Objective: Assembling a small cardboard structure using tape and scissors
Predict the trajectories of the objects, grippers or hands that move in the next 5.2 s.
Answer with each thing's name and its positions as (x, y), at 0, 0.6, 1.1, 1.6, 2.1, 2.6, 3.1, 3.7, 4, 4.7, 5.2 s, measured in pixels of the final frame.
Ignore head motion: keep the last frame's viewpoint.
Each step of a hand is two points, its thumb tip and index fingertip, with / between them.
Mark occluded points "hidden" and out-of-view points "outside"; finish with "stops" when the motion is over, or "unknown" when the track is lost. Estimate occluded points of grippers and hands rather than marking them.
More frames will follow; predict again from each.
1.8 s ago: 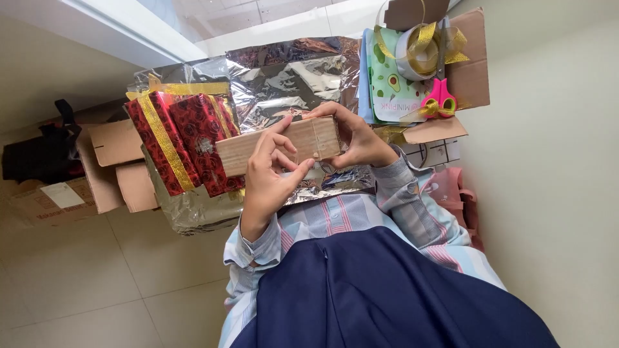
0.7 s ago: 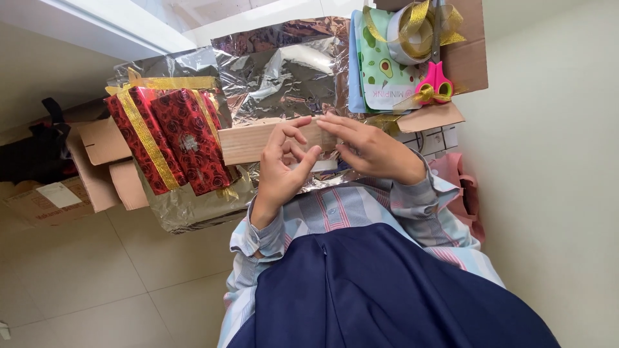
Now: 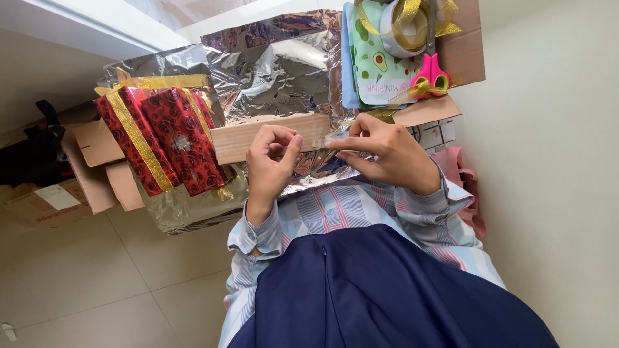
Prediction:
thin roll of clear tape: (339, 141) (338, 124) (340, 123) (341, 122) (342, 122) (344, 122) stops
right hand: (343, 150)/(328, 145) (329, 139)/(326, 139) (333, 134)/(330, 134) (337, 133)/(327, 134) (334, 134)/(320, 132) stops

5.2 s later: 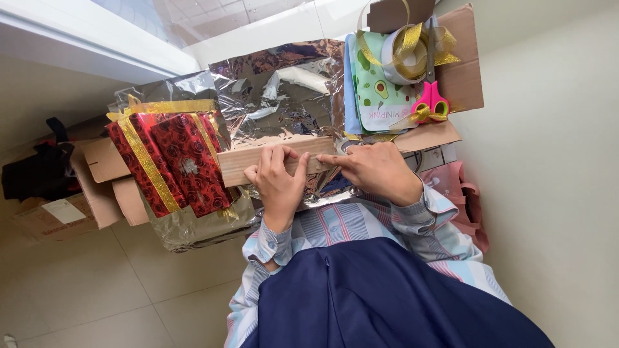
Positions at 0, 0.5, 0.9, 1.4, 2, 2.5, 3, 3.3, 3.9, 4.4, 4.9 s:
small brown cardboard box: (277, 160) (276, 161) (276, 162) (276, 162) (274, 162) (274, 163) (275, 162) (276, 162) (276, 163) (275, 163) (267, 168)
thin roll of clear tape: (351, 149) (350, 151) (350, 150) (350, 150) (347, 148) (346, 149) (349, 150) (350, 150) (349, 151) (351, 152) (343, 162)
left hand: (309, 154)/(295, 159) (300, 154)/(296, 156) (308, 155)/(295, 157) (305, 155)/(296, 156) (296, 155)/(293, 155) (299, 158)/(292, 154) (299, 159)/(293, 154) (300, 158)/(294, 154) (299, 158)/(294, 154) (329, 173)/(315, 133) (317, 175)/(304, 140)

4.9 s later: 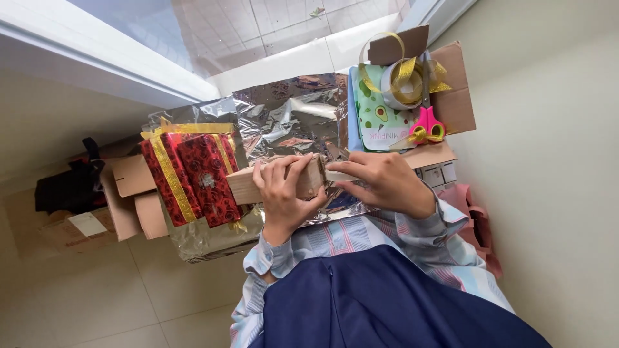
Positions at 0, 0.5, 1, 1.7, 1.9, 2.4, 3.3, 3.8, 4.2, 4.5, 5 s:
small brown cardboard box: (277, 180) (285, 184) (270, 193) (270, 191) (271, 189) stops
thin roll of clear tape: (344, 174) (313, 189) (287, 193) (295, 194) (301, 191) (325, 179) (328, 176) (328, 174) (329, 174) (323, 173) (311, 180)
left hand: (323, 188)/(310, 155) (302, 204)/(278, 169) (281, 210)/(281, 179) (290, 206)/(282, 183) (291, 206)/(282, 183) (289, 207)/(281, 185) (288, 204)/(283, 186) (283, 198)/(284, 185) (287, 201)/(284, 185) stops
right hand: (339, 184)/(326, 167) (315, 196)/(309, 181) (293, 199)/(280, 188) (298, 198)/(287, 192) (304, 194)/(295, 187) (333, 177)/(324, 175) (337, 175)/(333, 179) (339, 174)/(335, 179) (342, 172)/(336, 176) (335, 169)/(330, 174) (313, 194)/(286, 190)

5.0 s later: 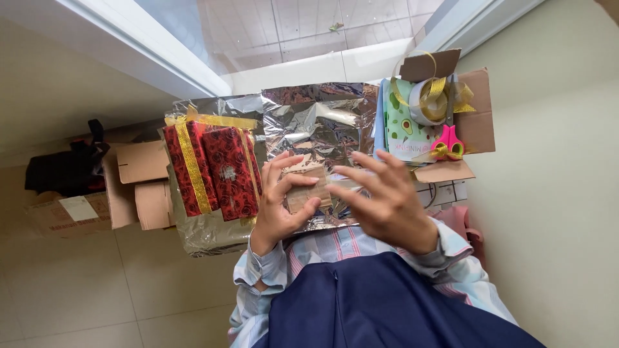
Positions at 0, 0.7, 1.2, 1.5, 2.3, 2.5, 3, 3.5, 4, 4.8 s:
right hand: (350, 195)/(326, 188) (329, 211)/(310, 196) (337, 202)/(320, 194) (313, 212)/(296, 196) (332, 200)/(312, 193) (332, 200)/(313, 194) (309, 219)/(290, 197) (325, 206)/(305, 192) (332, 202)/(316, 193) (349, 199)/(328, 184)

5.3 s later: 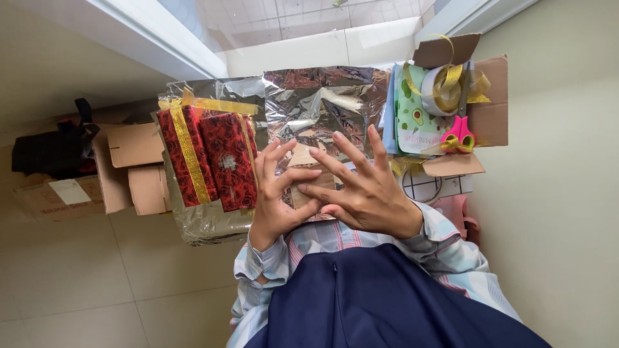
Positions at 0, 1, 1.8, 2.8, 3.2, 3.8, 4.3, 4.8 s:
small brown cardboard box: (311, 184) (313, 185) (313, 183) (313, 185) (331, 150) (323, 131) (326, 142) (327, 140)
thin roll of clear tape: (355, 173) (355, 173) (355, 173) (350, 146) (353, 122) (324, 129) (326, 166) (326, 161)
left hand: (322, 199)/(316, 174) (324, 196)/(318, 179) (325, 198)/(321, 172) (335, 195)/(317, 168) (344, 178)/(324, 166) (337, 169)/(315, 167) (318, 183)/(322, 177) (317, 182)/(321, 180)
right hand: (322, 216)/(300, 189) (342, 215)/(318, 186) (336, 215)/(340, 158) (359, 183)/(361, 173) (334, 163)/(341, 161) (331, 162)/(324, 160) (331, 186)/(325, 186) (332, 182)/(326, 181)

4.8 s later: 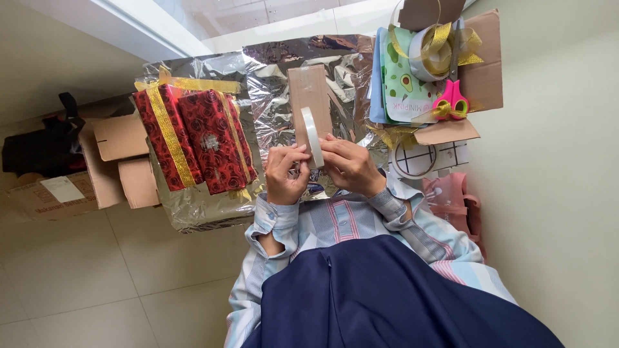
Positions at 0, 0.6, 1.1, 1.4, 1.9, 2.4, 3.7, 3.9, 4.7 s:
left hand: (304, 160)/(308, 157) (304, 161)/(308, 159) (311, 159)/(313, 157) (312, 160)/(313, 158) (331, 158)/(321, 144) (328, 156)/(324, 146) stops
right hand: (319, 158)/(311, 156) (313, 158)/(310, 149) (326, 155)/(320, 153) (325, 152)/(317, 150) (329, 152)/(320, 142) (329, 158)/(323, 143) (327, 156)/(329, 148) stops

